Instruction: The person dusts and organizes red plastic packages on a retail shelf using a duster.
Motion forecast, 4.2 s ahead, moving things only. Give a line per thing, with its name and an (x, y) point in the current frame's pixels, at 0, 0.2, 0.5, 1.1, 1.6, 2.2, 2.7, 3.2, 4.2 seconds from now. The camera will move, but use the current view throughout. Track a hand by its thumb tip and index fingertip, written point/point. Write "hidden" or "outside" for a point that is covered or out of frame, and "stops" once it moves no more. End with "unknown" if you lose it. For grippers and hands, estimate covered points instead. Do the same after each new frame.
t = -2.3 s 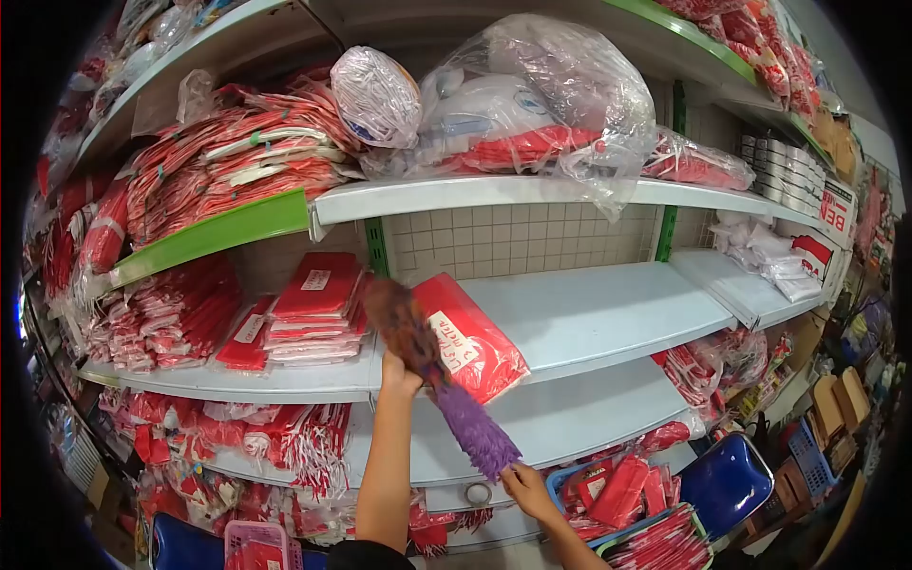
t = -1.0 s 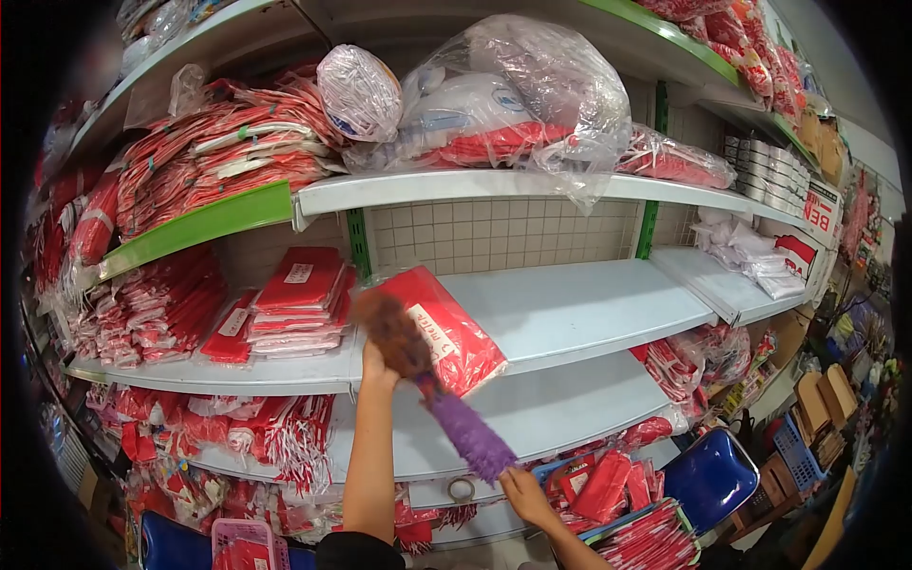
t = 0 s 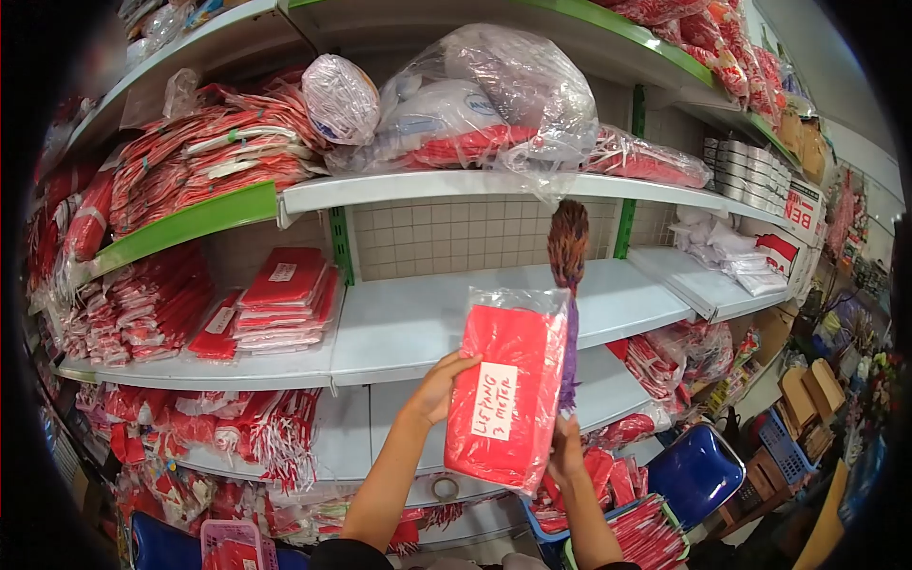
purple and brown feather duster: (571, 321) (563, 307) (529, 327) (448, 384) (468, 338) (446, 346) (428, 389) (511, 324) (495, 317)
red plastic package with white label: (504, 392) (521, 402) (507, 407) (441, 328) (422, 333) (421, 336) (434, 332) (428, 336) (424, 332)
left hand: (477, 357)/(487, 351) (499, 364)/(485, 341) (513, 378)/(514, 372) (391, 296)/(416, 294) (394, 298)/(413, 300) (393, 304)/(411, 302) stops
right hand: (563, 415)/(540, 418) (535, 424)/(536, 406) (505, 431)/(514, 417) (497, 458)/(508, 480) (478, 407)/(489, 436) (456, 424)/(462, 444) (471, 461)/(481, 484) (498, 401)/(504, 405) (402, 396)/(406, 344)

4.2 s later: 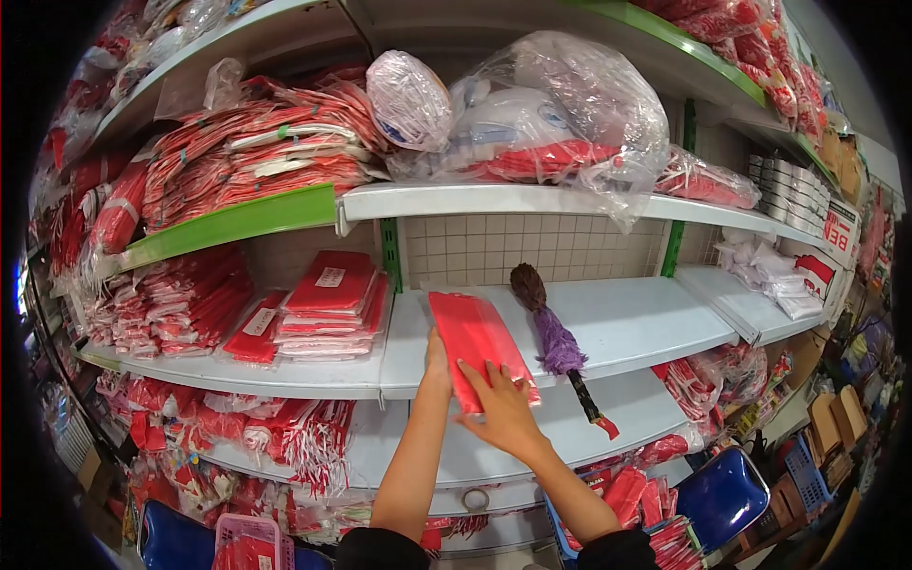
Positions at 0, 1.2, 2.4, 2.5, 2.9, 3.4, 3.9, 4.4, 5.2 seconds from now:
red plastic package with white label: (479, 348) (334, 280) stops
left hand: (442, 316)/(465, 317) (303, 281)/(300, 261) (264, 333)/(264, 316) (260, 385)/(258, 368) outside outside outside outside (224, 563)/(223, 566)
right hand: (458, 416)/(466, 362) (342, 300)/(357, 291) (340, 318)/(352, 288) (340, 361)/(347, 339) (421, 568)/(419, 560) outside/(451, 562) (295, 567)/(287, 561) (263, 540)/(259, 536) (239, 521)/(243, 520)

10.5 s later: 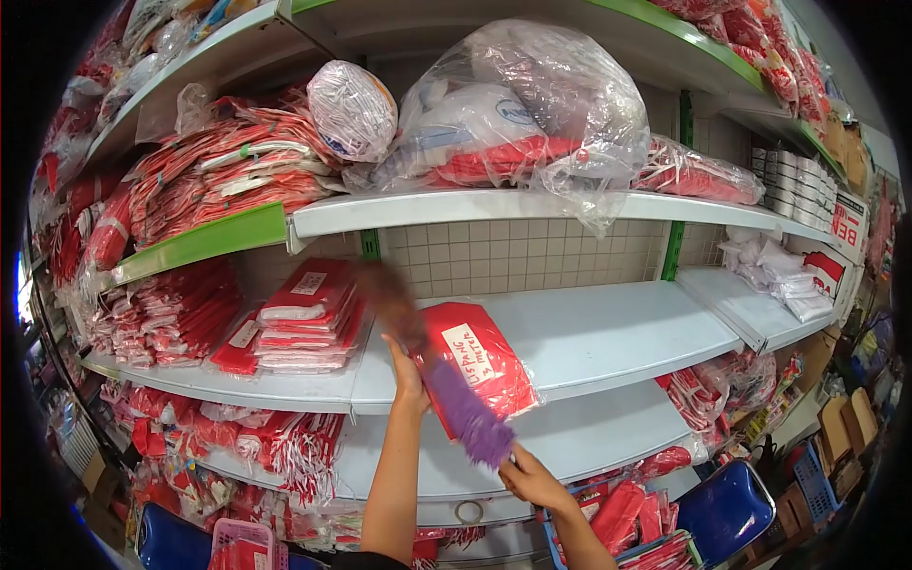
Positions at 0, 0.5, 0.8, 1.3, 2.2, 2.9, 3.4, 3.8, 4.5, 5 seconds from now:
purple and brown feather duster: (449, 388) (522, 407) (482, 430) (529, 367) (577, 326) (457, 373) (507, 362) (496, 362) (511, 384) (460, 401)
red plastic package with white label: (475, 365) (456, 364) (465, 360) (461, 367) (537, 418) hidden hidden hidden hidden hidden
left hand: (381, 334)/(432, 328) (377, 337)/(422, 324) (380, 333)/(425, 321) (397, 327)/(442, 325) (503, 357)/(510, 362) unknown
right hand: (502, 456)/(497, 448) (530, 490)/(531, 489) (519, 505)/(519, 502) (521, 454)/(517, 455) (567, 449)/(566, 426) (493, 467)/(497, 468) (514, 443)/(511, 450) (504, 448)/(502, 451) (519, 468)/(515, 477) (503, 491)/(500, 500)

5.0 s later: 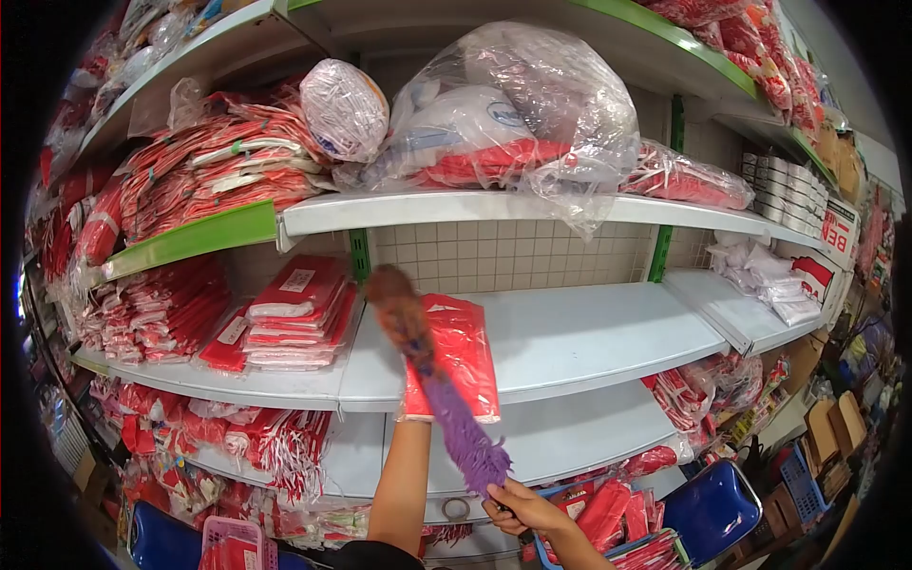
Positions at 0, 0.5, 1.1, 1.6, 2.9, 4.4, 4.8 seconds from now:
purple and brown feather duster: (446, 399) (446, 367) (499, 330) stops
red plastic package with white label: hidden hidden hidden (422, 347) (307, 285) stops
right hand: (489, 488)/(486, 497) (501, 445)/(504, 423) (533, 390)/(533, 361) (428, 347)/(440, 318) (329, 271)/(338, 253) outside outside

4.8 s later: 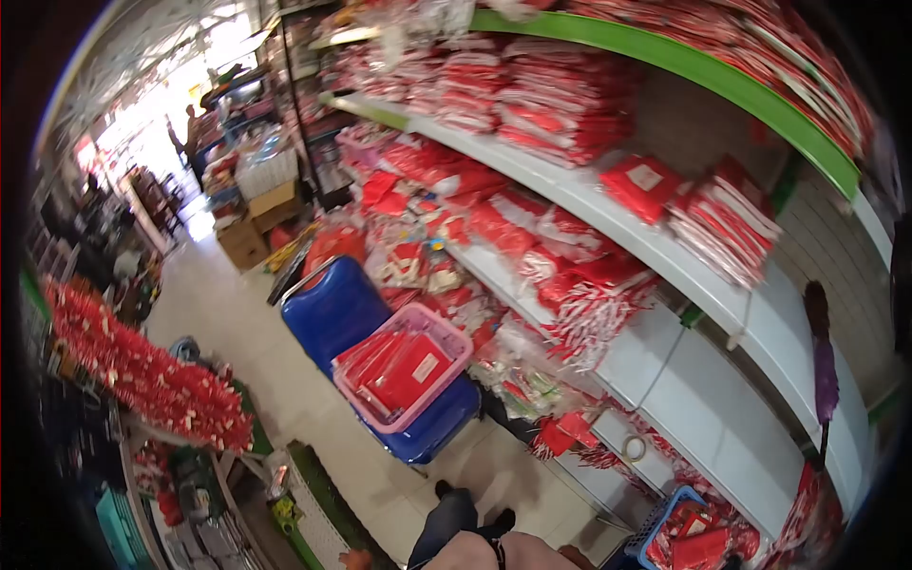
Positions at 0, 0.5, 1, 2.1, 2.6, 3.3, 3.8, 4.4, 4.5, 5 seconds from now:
purple and brown feather duster: (825, 368) (825, 368) (825, 368) (825, 368) (825, 368) (825, 368) (823, 377) (799, 381) (803, 384) (791, 370)
red plastic package with white label: (413, 370) (413, 370) (408, 365) (416, 330) (498, 312) (696, 424) (801, 351) (798, 350) (798, 352) (803, 360)
left hand: (361, 550)/(356, 556) (356, 476)/(354, 473) (393, 402)/(368, 388) (406, 349)/(391, 352) (454, 314)/(465, 295) (718, 386)/(714, 396) (808, 335)/(811, 321) (810, 321)/(814, 317) stops
right hand: (549, 562)/(551, 558) (462, 428)/(465, 426) (411, 374)/(403, 359) (434, 323)/(434, 314) (515, 325)/(519, 317) (725, 458)/(728, 437) (825, 436)/(841, 417) (778, 455)/(775, 451) (775, 452)/(770, 450) (781, 455)/(775, 455)

